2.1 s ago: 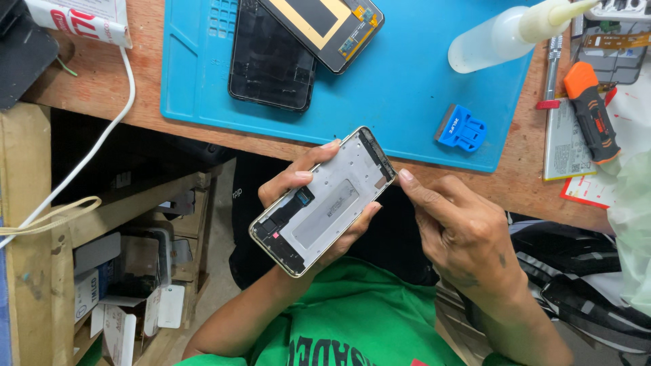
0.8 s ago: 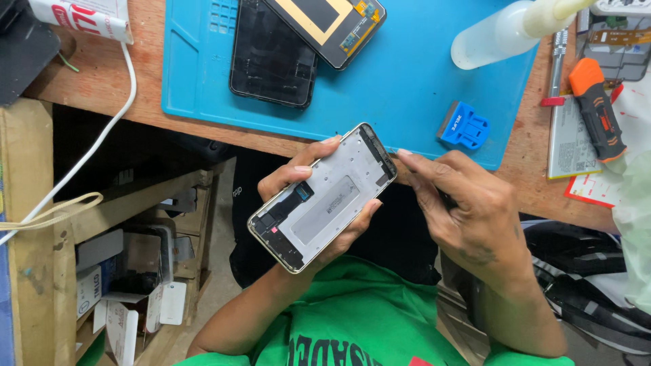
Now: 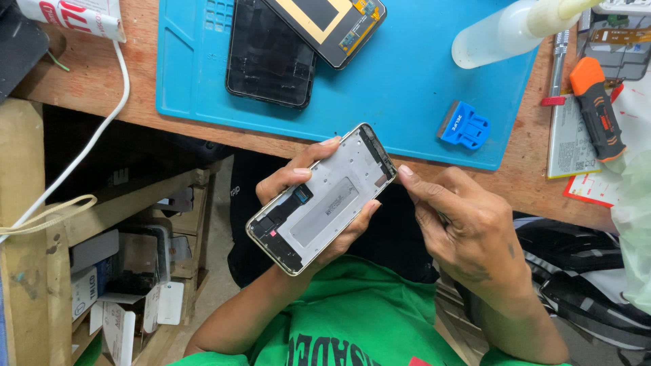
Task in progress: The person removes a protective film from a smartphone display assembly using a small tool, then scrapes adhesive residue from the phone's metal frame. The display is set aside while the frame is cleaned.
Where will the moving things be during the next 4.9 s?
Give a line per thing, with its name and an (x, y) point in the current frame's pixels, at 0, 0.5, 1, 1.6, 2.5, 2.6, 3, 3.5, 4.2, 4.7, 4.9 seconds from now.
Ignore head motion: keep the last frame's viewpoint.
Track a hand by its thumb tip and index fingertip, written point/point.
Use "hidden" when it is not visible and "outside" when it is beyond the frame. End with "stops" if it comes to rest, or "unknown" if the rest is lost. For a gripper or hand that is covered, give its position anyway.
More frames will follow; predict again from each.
small green-handled scraping tool: (437, 211) hidden hidden (434, 186) (423, 181) (422, 181) (417, 179) (423, 180) (434, 198) (436, 204) (435, 207)
right hand: (418, 202)/(403, 168) (413, 203)/(400, 166) (410, 189)/(399, 156) (422, 185)/(421, 163) (411, 192)/(402, 161) (410, 190)/(401, 161) (416, 181)/(403, 153) (410, 180)/(408, 155) (411, 191)/(406, 163) (412, 195)/(402, 162) (408, 189)/(400, 162)

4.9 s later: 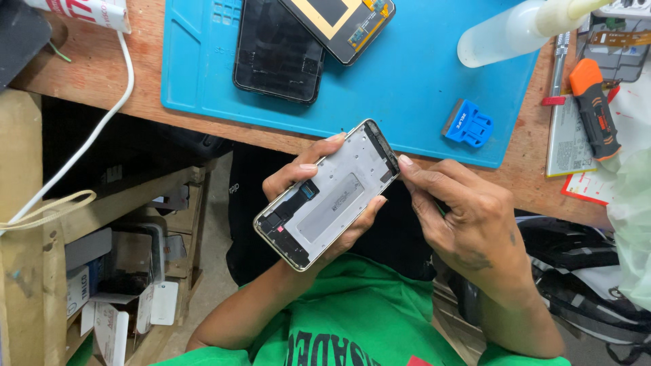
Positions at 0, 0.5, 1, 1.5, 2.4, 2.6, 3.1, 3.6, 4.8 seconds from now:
small green-handled scraping tool: (437, 205) (434, 199) (439, 193) (435, 186) (431, 173) (428, 169) (431, 151) (433, 145) hidden
right hand: (410, 187)/(404, 160) (404, 181)/(401, 157) (409, 180)/(401, 152) (404, 172)/(394, 144) (396, 160)/(389, 137) (396, 156)/(389, 139) (394, 145)/(383, 123) (402, 144)/(393, 117) (403, 139)/(387, 121)

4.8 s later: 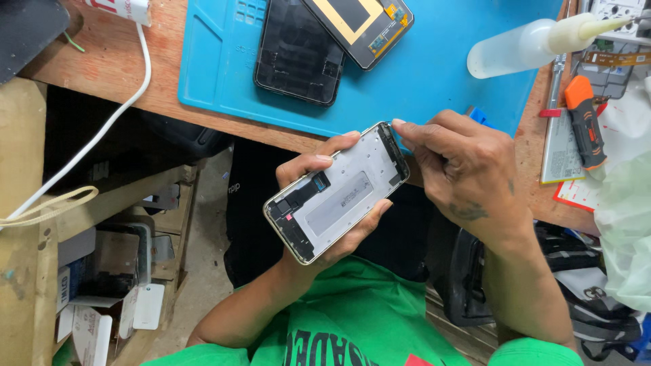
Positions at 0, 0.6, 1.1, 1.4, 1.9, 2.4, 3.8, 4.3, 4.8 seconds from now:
silver phone frame: (337, 192) (329, 191) (326, 188) (323, 187) (322, 217) (318, 234) (319, 202) (322, 157) (319, 147)
left hand: (389, 211)/(330, 168) (384, 208)/(325, 166) (378, 210)/(321, 160) (374, 215)/(318, 155) (372, 250)/(322, 184) (375, 260)/(318, 200) (368, 229)/(320, 164) (333, 182)/(325, 154) (333, 164)/(306, 133)
right hand: (412, 141)/(398, 122) (410, 140)/(388, 116) (405, 140)/(385, 122) (442, 149)/(441, 135) (447, 215)/(441, 214) (412, 215)/(415, 220) (423, 213)/(433, 178) (433, 199)/(433, 162) (417, 202)/(417, 177)

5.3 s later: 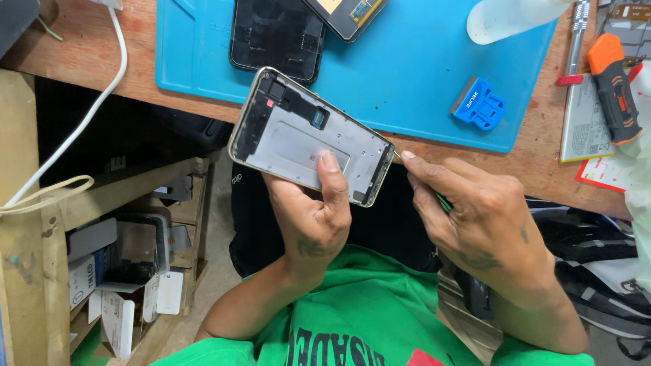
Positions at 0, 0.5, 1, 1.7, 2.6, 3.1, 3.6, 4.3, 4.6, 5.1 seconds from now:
silver phone frame: (311, 137) (328, 200) (325, 193) (327, 193) (327, 196) (324, 195) (318, 187) stops
left hand: (331, 160)/(299, 135) (362, 190)/(360, 181) (359, 181)/(334, 142) (359, 181)/(339, 144) (360, 184)/(343, 149) (359, 183)/(342, 148) (353, 180)/(340, 145) (354, 177)/(343, 143) (353, 181)/(344, 152) (354, 179)/(344, 151)
right hand: (415, 188)/(407, 155) (410, 177)/(406, 149) (409, 176)/(408, 152) (410, 185)/(404, 151) (406, 177)/(398, 145) (407, 169)/(391, 137) (426, 155)/(407, 136) (414, 175)/(400, 145) (408, 169)/(397, 144) (422, 157)/(398, 136)

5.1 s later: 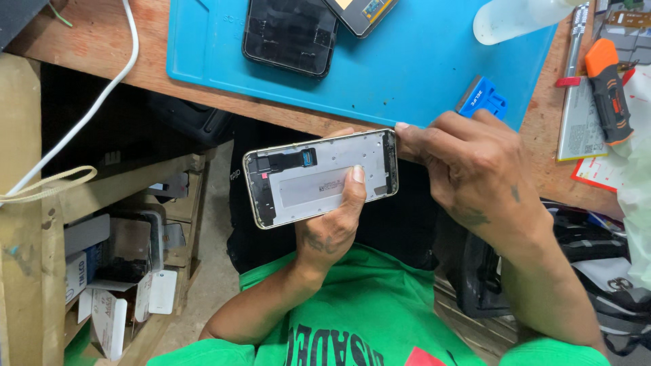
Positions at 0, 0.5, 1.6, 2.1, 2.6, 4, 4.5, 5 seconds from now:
silver phone frame: (320, 179) (318, 172) (337, 182) (352, 172) (373, 159) (340, 100) (347, 102) (333, 96)
left hand: (359, 172)/(349, 144) (353, 177)/(360, 161) (363, 199)/(379, 174) (377, 199)/(394, 168) (388, 177)/(396, 160) (351, 114)/(360, 116) (358, 114)/(366, 129) (349, 109)/(356, 115)
right hand: (427, 152)/(405, 130) (414, 145)/(384, 128) (448, 191)/(439, 190) (429, 211)/(431, 201) (432, 198)/(416, 188) unknown

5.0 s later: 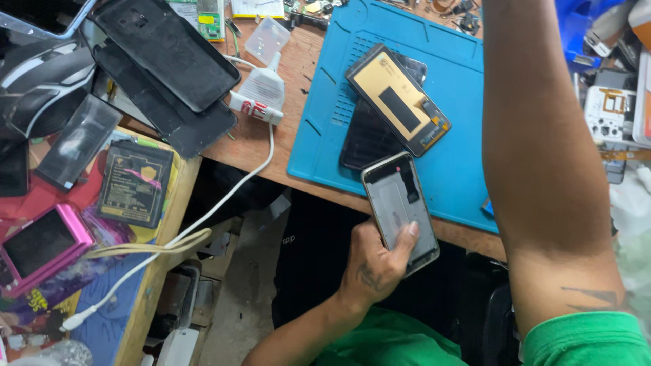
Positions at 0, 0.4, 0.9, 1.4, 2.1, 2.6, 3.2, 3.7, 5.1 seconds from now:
silver phone frame: (401, 215) (386, 192) (413, 223) (408, 220) (451, 250) (473, 244) (460, 239) stops
metal tweezers: hidden hidden hidden hidden (587, 318) (512, 333) (509, 344) (502, 339) (493, 324)
left hand: (416, 227)/(416, 228) (405, 205)/(403, 204) (430, 235)/(427, 236) (424, 233)/(420, 233) (469, 276)/(448, 228) (476, 269)/(456, 204) (475, 264)/(486, 243) (472, 265)/(481, 244) (471, 264)/(480, 243)

